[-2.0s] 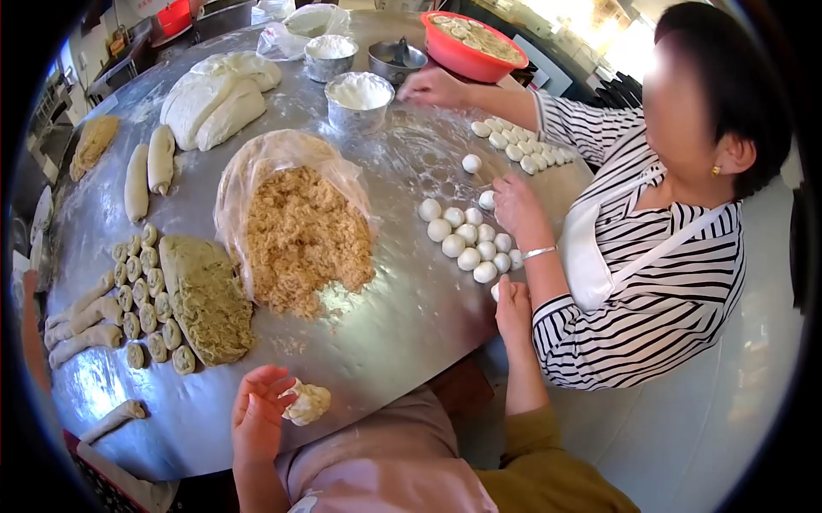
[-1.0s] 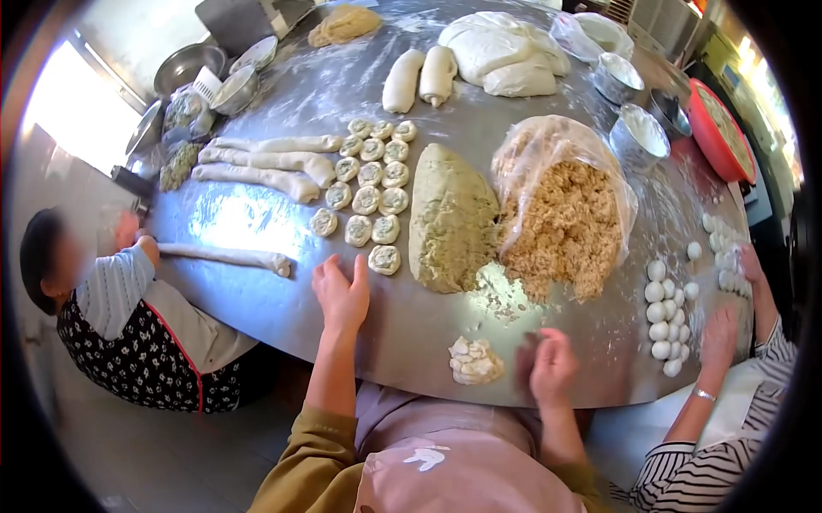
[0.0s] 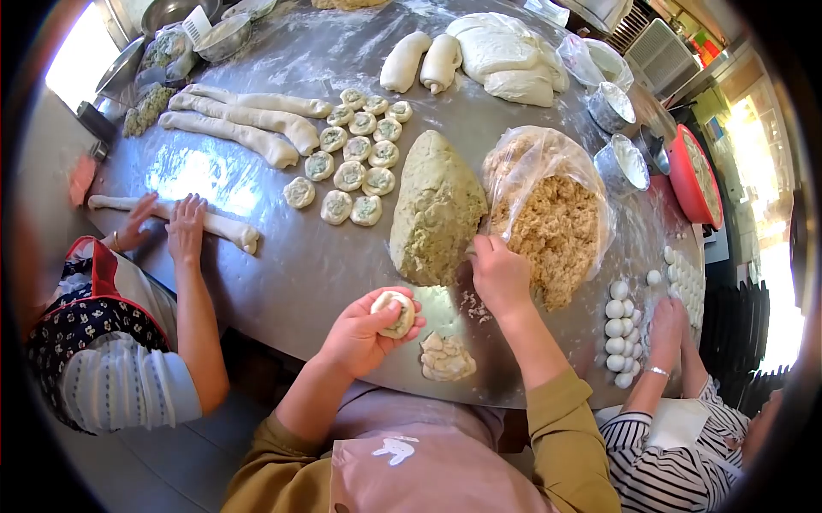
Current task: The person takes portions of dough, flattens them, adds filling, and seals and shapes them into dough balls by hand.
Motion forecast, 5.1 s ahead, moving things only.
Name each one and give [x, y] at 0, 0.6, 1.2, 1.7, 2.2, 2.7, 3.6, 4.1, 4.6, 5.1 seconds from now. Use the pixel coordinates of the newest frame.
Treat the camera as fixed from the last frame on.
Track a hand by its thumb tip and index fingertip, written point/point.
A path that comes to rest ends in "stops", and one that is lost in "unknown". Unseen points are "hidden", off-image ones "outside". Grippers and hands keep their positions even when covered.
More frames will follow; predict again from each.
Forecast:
round dough portion with green swirl: [393, 314] [440, 303] [411, 299] [437, 318] [474, 315] [495, 307] [492, 341] [514, 325] hidden hidden
pinch of orange-brown filling: hidden hidden hidden hidden [549, 285] [514, 308] hidden hidden hidden hidden
left hand: [395, 300]/[408, 292] [448, 298]/[455, 287] [411, 294]/[420, 275] [446, 320]/[450, 296] [482, 307]/[491, 296] [503, 297]/[510, 290] [505, 323]/[518, 306] [521, 327]/[525, 305] [522, 376]/[499, 276] [504, 391]/[529, 331]
right hand: [478, 258]/[478, 239] [452, 314]/[455, 294] [439, 247]/[439, 216] [529, 278]/[540, 260] [553, 289]/[552, 284] [518, 312]/[521, 303] [510, 328]/[505, 308] [558, 313]/[534, 275] [523, 320]/[516, 301] [533, 310]/[529, 273]

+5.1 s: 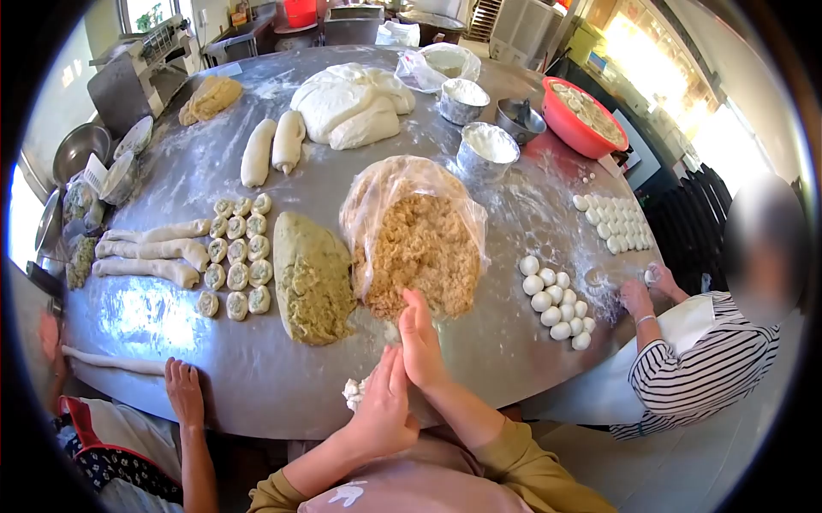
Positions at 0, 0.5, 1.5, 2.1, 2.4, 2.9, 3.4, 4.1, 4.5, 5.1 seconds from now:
round dough portion with green swirl: hidden hidden [325, 364] [352, 360] [443, 316] [529, 267] [521, 269] [510, 272] stops
round dough portion with green swirl: [236, 305] [236, 305] [236, 305] [236, 305] [236, 305] [236, 305] [236, 305] [238, 313] [248, 357] [335, 353]
left hand: [417, 410]/[406, 351] [375, 374]/[372, 363] [271, 328]/[313, 354] [302, 340]/[347, 324] [341, 352]/[369, 339] [324, 360]/[335, 335] [323, 372]/[328, 355] [246, 312]/[228, 314] [241, 350]/[245, 332] [327, 340]/[343, 329]
right hand: [390, 334]/[388, 300] [366, 377]/[367, 364] [361, 370]/[364, 336] [361, 359]/[346, 347] [370, 354]/[353, 348] [532, 264]/[533, 265] [529, 263]/[532, 260] [329, 307]/[316, 279] [316, 297]/[310, 284] [346, 352]/[347, 343]

